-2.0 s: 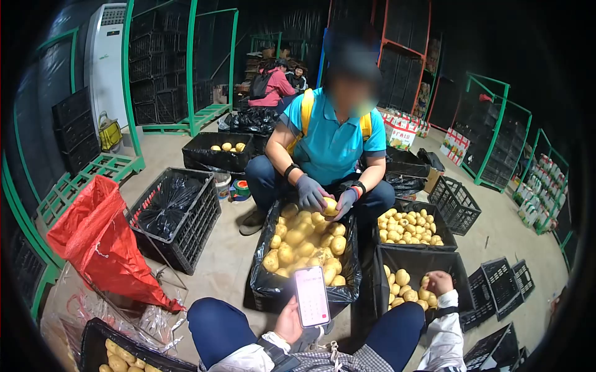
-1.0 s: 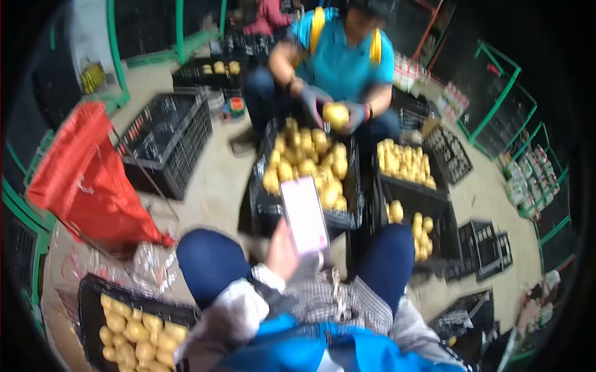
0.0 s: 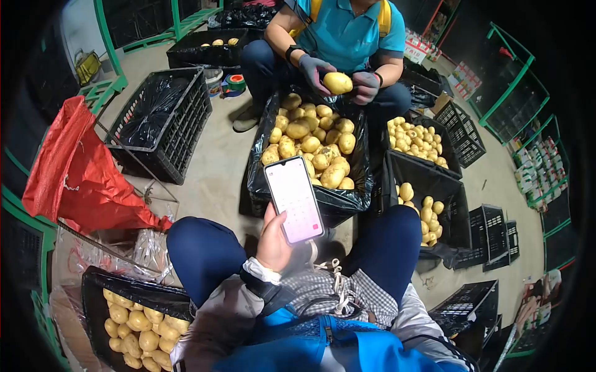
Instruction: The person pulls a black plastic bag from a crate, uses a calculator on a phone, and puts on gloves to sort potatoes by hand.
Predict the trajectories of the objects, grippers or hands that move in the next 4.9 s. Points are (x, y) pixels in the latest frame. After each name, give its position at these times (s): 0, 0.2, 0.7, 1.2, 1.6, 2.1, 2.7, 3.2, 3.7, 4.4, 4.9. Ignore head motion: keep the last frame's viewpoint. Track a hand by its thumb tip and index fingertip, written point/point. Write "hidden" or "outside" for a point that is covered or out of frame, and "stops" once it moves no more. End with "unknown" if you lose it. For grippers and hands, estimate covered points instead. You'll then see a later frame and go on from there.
smartphone: (293, 199) (298, 197) (305, 197) (304, 199) (323, 210) (338, 218) (370, 216) (347, 226) (329, 202) (345, 198) (396, 209)
left hand: (286, 213)/(287, 191) (286, 209)/(291, 188) (292, 206)/(306, 186) (287, 207)/(296, 191) (309, 214)/(320, 199) (317, 224)/(318, 208) (297, 219)/(301, 203) (302, 221)/(302, 200) (275, 208)/(238, 169) (310, 240)/(280, 185) (311, 307)/(315, 292)
right hand: (429, 226)/(414, 218) (426, 213)/(410, 205) (322, 237)/(326, 197) (315, 234)/(315, 196) (346, 203)/(319, 203) (360, 213)/(328, 211) (394, 214)/(359, 204) (373, 223)/(334, 222) (349, 196)/(316, 199) (368, 198)/(332, 190) (419, 209)/(384, 198)

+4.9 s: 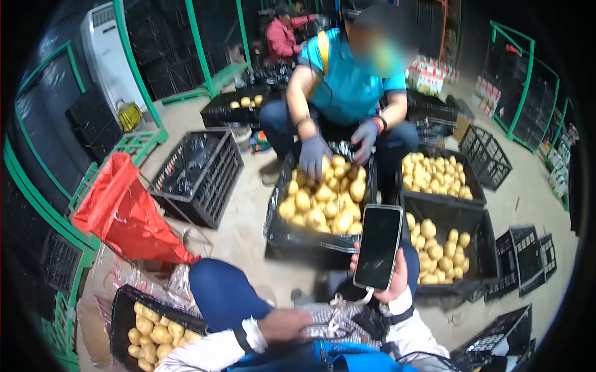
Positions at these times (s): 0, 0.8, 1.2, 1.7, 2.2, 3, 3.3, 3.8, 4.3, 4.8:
smartphone: (378, 247) (342, 351) hidden hidden hidden hidden hidden hidden hidden hidden
left hand: (305, 334)/(311, 323) (311, 331)/(311, 329) (322, 338)/(314, 333) (318, 323)/(321, 314) (326, 312)/(329, 309) (325, 284)/(323, 278) (325, 273)/(326, 269) (320, 269)/(322, 267) (321, 274)/(320, 273) (320, 278)/(319, 276)
right hand: (402, 246)/(366, 238) (353, 367)/(340, 346) (312, 361)/(321, 343) (307, 341)/(300, 328) (315, 327)/(311, 312) (314, 292)/(313, 277) (313, 287)/(314, 271) (305, 280)/(319, 273) (315, 286)/(321, 285) (319, 286)/(325, 288)

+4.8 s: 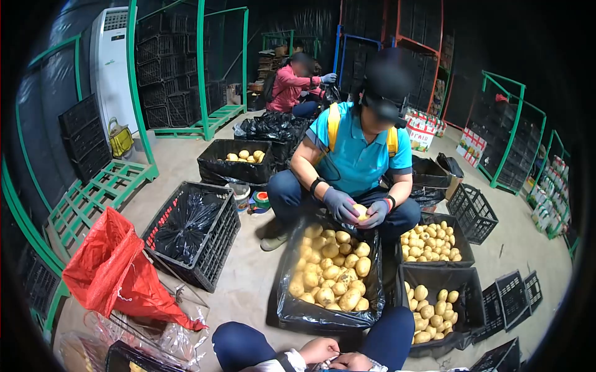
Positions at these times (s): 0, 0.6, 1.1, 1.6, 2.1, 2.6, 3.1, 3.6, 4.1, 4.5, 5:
grey work glove: (331, 347) (331, 347) (331, 347) (331, 347) (331, 347) (331, 347) (331, 347) (331, 347) (331, 347) (324, 352) (313, 344)
left hand: (338, 354)/(336, 352) (343, 363)/(344, 361) (330, 371)/(322, 367) outside outside outside outside outside (300, 338)/(300, 333) (302, 343)/(301, 339) (321, 346)/(316, 344)
right hand: (338, 361)/(342, 361) (338, 367)/(343, 361) (335, 370)/(337, 362) outside/(358, 369) outside outside outside (345, 368)/(343, 369) (323, 342)/(323, 338) (321, 351)/(322, 347) (321, 347)/(318, 333)

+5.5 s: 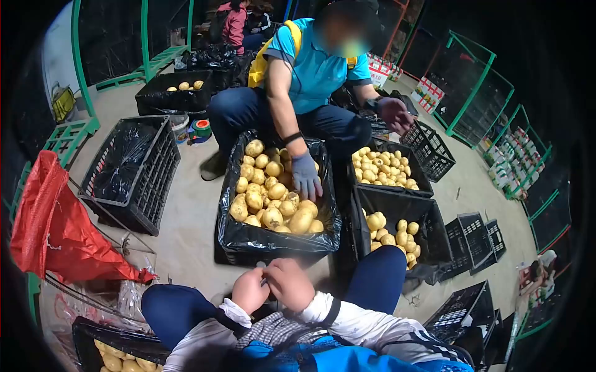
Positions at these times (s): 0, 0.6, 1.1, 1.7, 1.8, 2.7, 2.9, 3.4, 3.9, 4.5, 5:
grey work glove: (264, 272) (252, 263) (257, 251) (269, 298) (272, 295) (288, 280) (288, 279) (282, 281) (291, 284) hidden hidden
grey work glove: (260, 300) (260, 300) (260, 300) (260, 300) (260, 300) (260, 300) (260, 300) (260, 300) (260, 300) (252, 303) (256, 287)
left hand: (268, 281)/(265, 276) (271, 282)/(269, 279) (293, 296)/(288, 293) (311, 312)/(307, 310) (311, 309)/(307, 306) (264, 269)/(248, 268) (261, 271)/(257, 275) (297, 298)/(290, 296) (310, 308)/(307, 306) (272, 278)/(269, 277) (254, 277)/(248, 270)
right hand: (270, 284)/(264, 275) (266, 281)/(258, 273) (240, 253)/(229, 234) (249, 311)/(243, 298) (255, 298)/(252, 293) (266, 274)/(253, 262) (283, 251)/(257, 256) (284, 261)/(268, 269) (285, 266)/(275, 266) (261, 307)/(256, 294) (263, 279)/(257, 278)

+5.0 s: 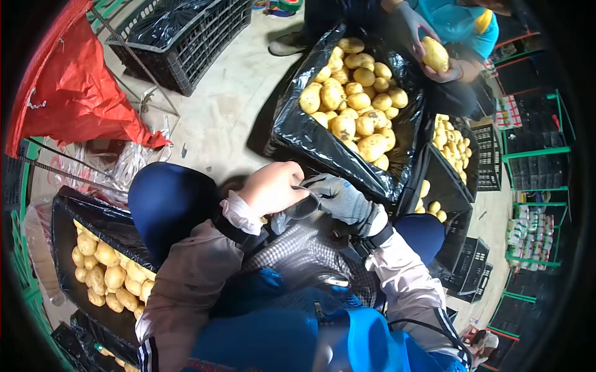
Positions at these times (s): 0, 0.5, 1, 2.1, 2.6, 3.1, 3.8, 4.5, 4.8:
grey work glove: (296, 205) (301, 200) (316, 205) (294, 170) (283, 154) (277, 163) (248, 150) (297, 145) hidden
left hand: (302, 193)/(298, 181) (313, 191)/(307, 190) (302, 191)/(301, 182) (308, 191)/(301, 211) (299, 147)/(297, 125) (315, 140)/(301, 115) (232, 94)/(266, 84) (292, 103)/(323, 102) (394, 141)/(413, 139)
right hand: (314, 201)/(306, 195) (312, 206)/(316, 211) (321, 194)/(332, 197) (318, 215)/(320, 211) (302, 211)/(309, 209) (272, 239)/(282, 229) (266, 258)/(277, 249) (321, 226)/(314, 220) (389, 180)/(396, 155)

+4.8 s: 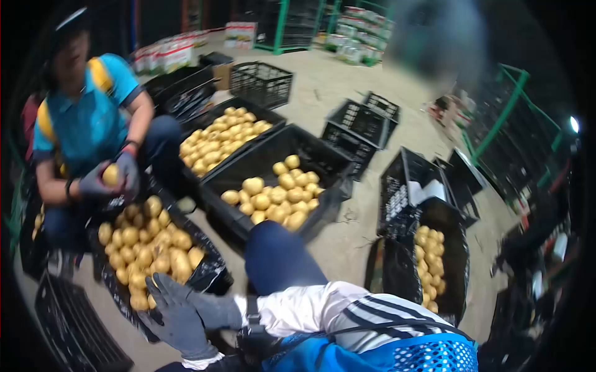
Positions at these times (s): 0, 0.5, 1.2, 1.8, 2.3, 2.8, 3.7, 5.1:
large oblong yellow potato: (181, 264) (181, 264) (181, 266) (174, 273) (162, 301) (164, 302) (177, 303) (174, 300)
left hand: (143, 309)/(148, 278) (178, 291)/(168, 276) (206, 328)/(203, 329) (164, 311)/(152, 301) (170, 304)/(166, 293) (169, 305)/(159, 295) (191, 304)/(156, 294) (185, 305)/(155, 296)
right hand: (182, 301)/(166, 284) (189, 279)/(182, 274) (185, 264)/(163, 244) (181, 287)/(163, 260) (169, 309)/(149, 284) (166, 278)/(161, 271) (163, 298)/(150, 286) (179, 309)/(153, 286)

